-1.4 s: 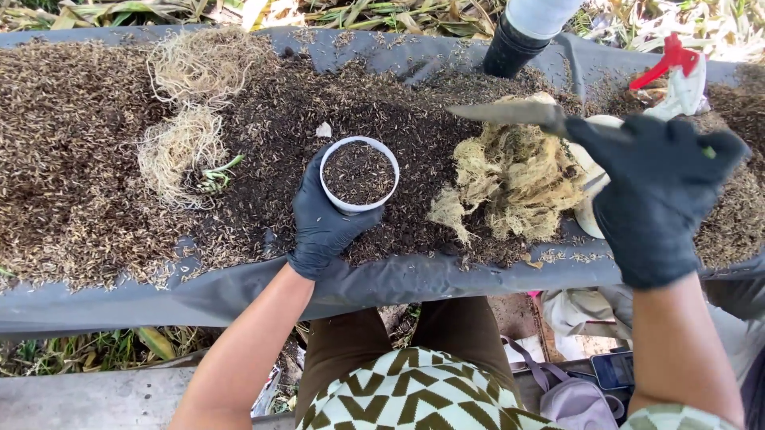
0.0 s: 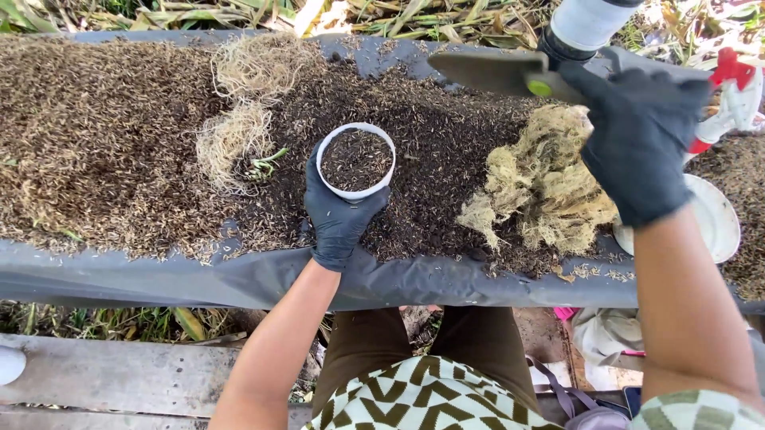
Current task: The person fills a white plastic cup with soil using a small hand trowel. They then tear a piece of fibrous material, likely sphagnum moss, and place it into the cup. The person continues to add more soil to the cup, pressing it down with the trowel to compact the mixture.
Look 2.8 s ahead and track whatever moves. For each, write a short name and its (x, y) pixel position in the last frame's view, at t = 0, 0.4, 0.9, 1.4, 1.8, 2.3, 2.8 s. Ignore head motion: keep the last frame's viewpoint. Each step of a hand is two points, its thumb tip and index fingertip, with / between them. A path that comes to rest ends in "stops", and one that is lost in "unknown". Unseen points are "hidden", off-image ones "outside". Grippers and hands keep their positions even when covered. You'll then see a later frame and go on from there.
white plastic cup of soil: (356, 161) (356, 161) (361, 162) (362, 164) (359, 165) (371, 167) (370, 167)
hand trowel with green dot: (522, 79) (464, 64) (431, 75) (492, 85) (485, 79) (389, 72) (447, 84)
right hand: (605, 100)/(567, 68) (523, 71)/(490, 54) (473, 78)/(456, 65) (563, 99)/(531, 73) (532, 87)/(514, 63) (424, 75)/(413, 65) (506, 88)/(479, 72)

